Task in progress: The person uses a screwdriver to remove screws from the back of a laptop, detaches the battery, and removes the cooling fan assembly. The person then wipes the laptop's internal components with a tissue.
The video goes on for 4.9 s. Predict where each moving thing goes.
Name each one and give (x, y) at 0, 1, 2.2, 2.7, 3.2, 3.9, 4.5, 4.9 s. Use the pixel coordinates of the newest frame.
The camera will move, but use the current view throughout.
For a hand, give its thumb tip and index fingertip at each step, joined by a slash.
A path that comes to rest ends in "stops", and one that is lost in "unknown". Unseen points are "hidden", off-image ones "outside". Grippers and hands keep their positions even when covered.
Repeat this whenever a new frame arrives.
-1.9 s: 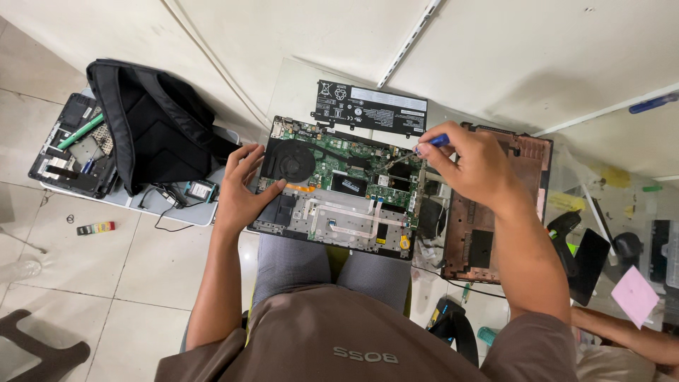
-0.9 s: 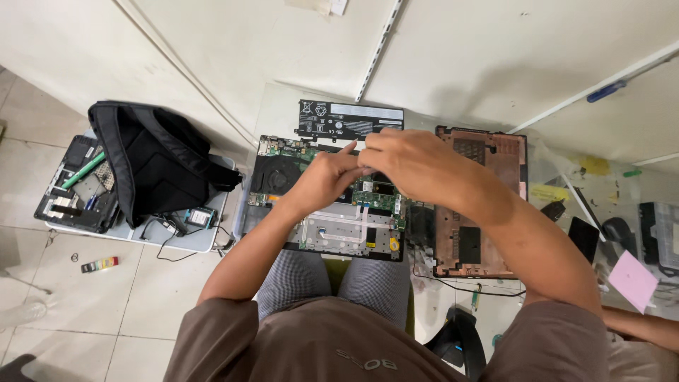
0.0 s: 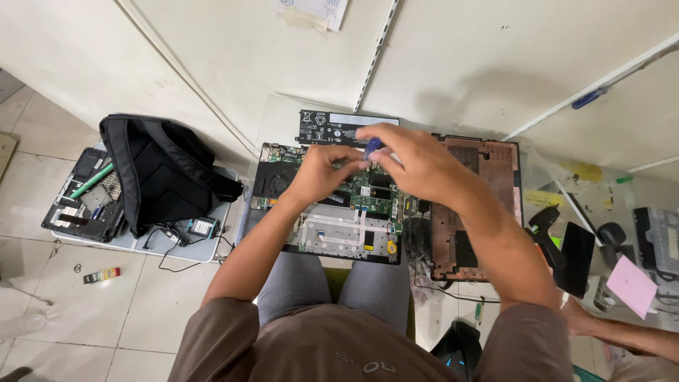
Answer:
blue-handled screwdriver: (371, 150) (387, 157) (446, 184) (428, 176) (400, 165) (371, 153) (371, 150) (382, 149)
left hand: (367, 166)/(368, 162) (350, 190)/(347, 186) (350, 185)/(347, 181) (347, 183)/(341, 182) (330, 174)/(329, 171) (371, 166)/(359, 163) (365, 185)/(362, 158) (350, 191)/(347, 185)
right hand: (374, 157)/(361, 139) (404, 154)/(385, 137) (482, 187)/(481, 171) (458, 174)/(455, 160) (424, 159)/(418, 144) (367, 150)/(378, 132) (379, 144)/(369, 134) (402, 140)/(388, 129)

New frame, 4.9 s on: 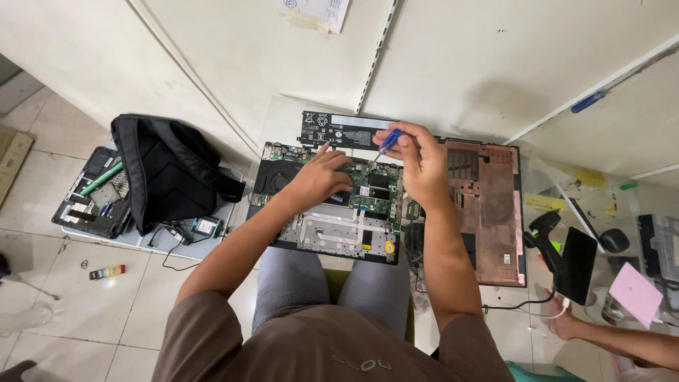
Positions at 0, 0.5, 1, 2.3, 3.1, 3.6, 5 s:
blue-handled screwdriver: (384, 146) (400, 140) (385, 137) (373, 131) (380, 127) (368, 139) (378, 132)
left hand: (353, 190)/(350, 185) (353, 187)/(347, 180) (330, 186)/(331, 179) (367, 150)/(373, 132) (374, 148)/(371, 145) (379, 156)/(369, 146) (361, 164)/(359, 135)
right hand: (404, 138)/(390, 127) (426, 132)/(416, 116) (405, 129)/(398, 112) (367, 131)/(377, 122) (367, 124)/(372, 115) (368, 126)/(362, 122) (378, 130)/(372, 113)

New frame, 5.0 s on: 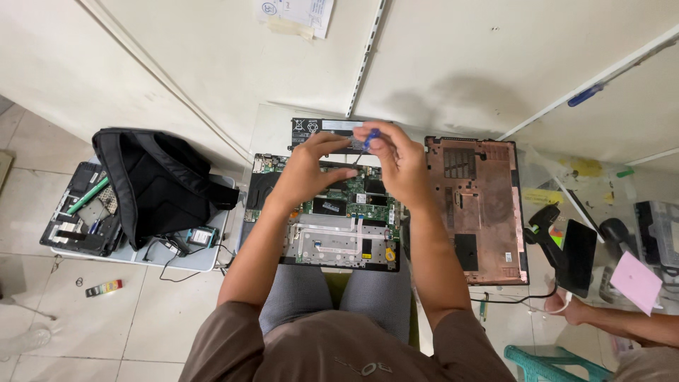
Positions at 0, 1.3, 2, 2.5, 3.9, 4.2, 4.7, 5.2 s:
blue-handled screwdriver: (369, 142) (338, 140) hidden hidden (339, 135) (346, 153) (342, 160) (341, 161)
left hand: (354, 173)/(350, 143) (313, 175)/(319, 162) (336, 148)/(339, 150) (343, 149)/(337, 143) (348, 167)/(338, 117) (275, 151)/(265, 120) (248, 197)/(243, 184) (245, 197)/(244, 185)
right hand: (369, 140)/(362, 123) (337, 135)/(345, 128) (303, 133)/(354, 140) (338, 138)/(349, 134) (339, 136)/(340, 134) (345, 151)/(350, 150) stops

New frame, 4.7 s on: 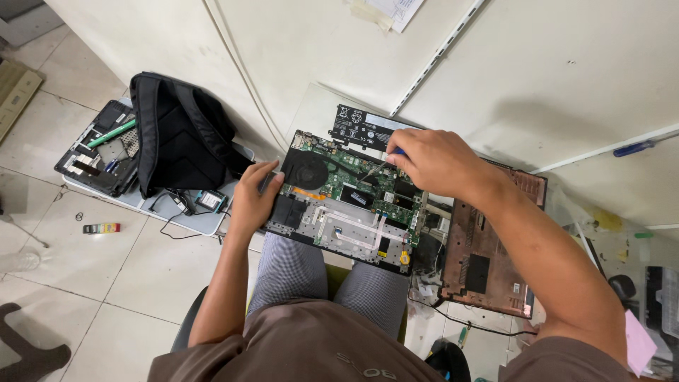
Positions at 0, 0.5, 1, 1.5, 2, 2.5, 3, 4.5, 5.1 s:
blue-handled screwdriver: (388, 160) (387, 161) (389, 158) (389, 159) (390, 159) (389, 159) (392, 159) (391, 152) (389, 144)
left hand: (282, 175)/(279, 161) (280, 174)/(281, 163) (275, 172)/(280, 162) (276, 173)/(281, 163) (276, 173)/(281, 163) (277, 173)/(281, 163) (277, 174)/(282, 163) (385, 172)/(381, 165) (380, 171)/(378, 145)
right hand: (392, 154)/(395, 155) (392, 157)/(396, 155) (393, 153)/(396, 151) (392, 154)/(396, 153) (393, 154)/(397, 152) (393, 153)/(397, 152) (387, 156)/(403, 157) (384, 166)/(383, 133) (384, 151)/(382, 140)

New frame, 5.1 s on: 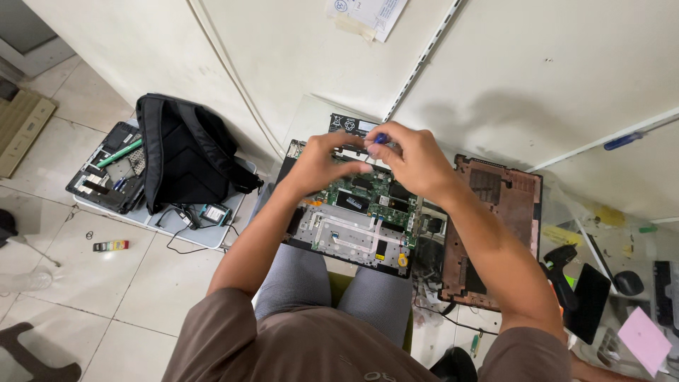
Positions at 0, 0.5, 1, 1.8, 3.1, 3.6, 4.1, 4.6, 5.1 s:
blue-handled screwdriver: (377, 143) (353, 139) (349, 133) (347, 136) hidden (335, 142) (356, 133) (439, 192) hidden
left hand: (371, 171)/(367, 146) (277, 156)/(277, 151) (276, 173)/(277, 166) (275, 170)/(275, 158) (341, 159)/(338, 157) (343, 162)/(331, 156) (335, 160)/(335, 136) (281, 201)/(274, 176) (288, 205)/(273, 175)
right hand: (372, 150)/(370, 140) (350, 140)/(347, 134) (347, 132)/(345, 127) (340, 139)/(347, 135) (354, 143)/(338, 146) (323, 156)/(324, 123) (354, 139)/(349, 123) (432, 199)/(431, 190) (348, 179)/(350, 176)

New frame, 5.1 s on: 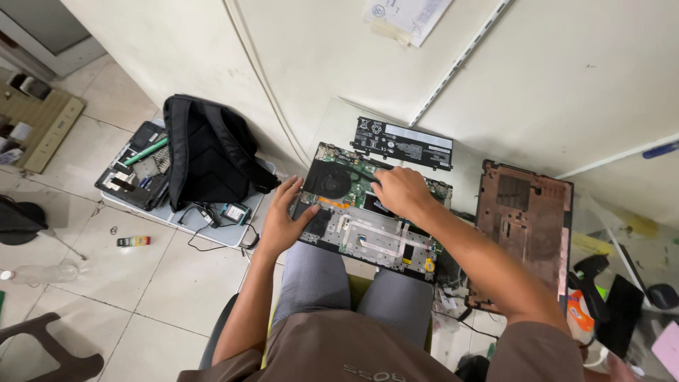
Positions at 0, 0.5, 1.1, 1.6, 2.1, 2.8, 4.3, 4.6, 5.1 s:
left hand: (318, 209)/(303, 179) (320, 206)/(305, 179) (319, 206)/(304, 179) (318, 207)/(305, 178) (313, 180)/(309, 177) (307, 176)/(302, 160) (324, 197)/(306, 162) stops
right hand: (376, 184)/(377, 181) (374, 186)/(378, 185) (377, 183)/(380, 180) (376, 180)/(381, 180) (374, 176)/(380, 173) (361, 193)/(359, 192) stops

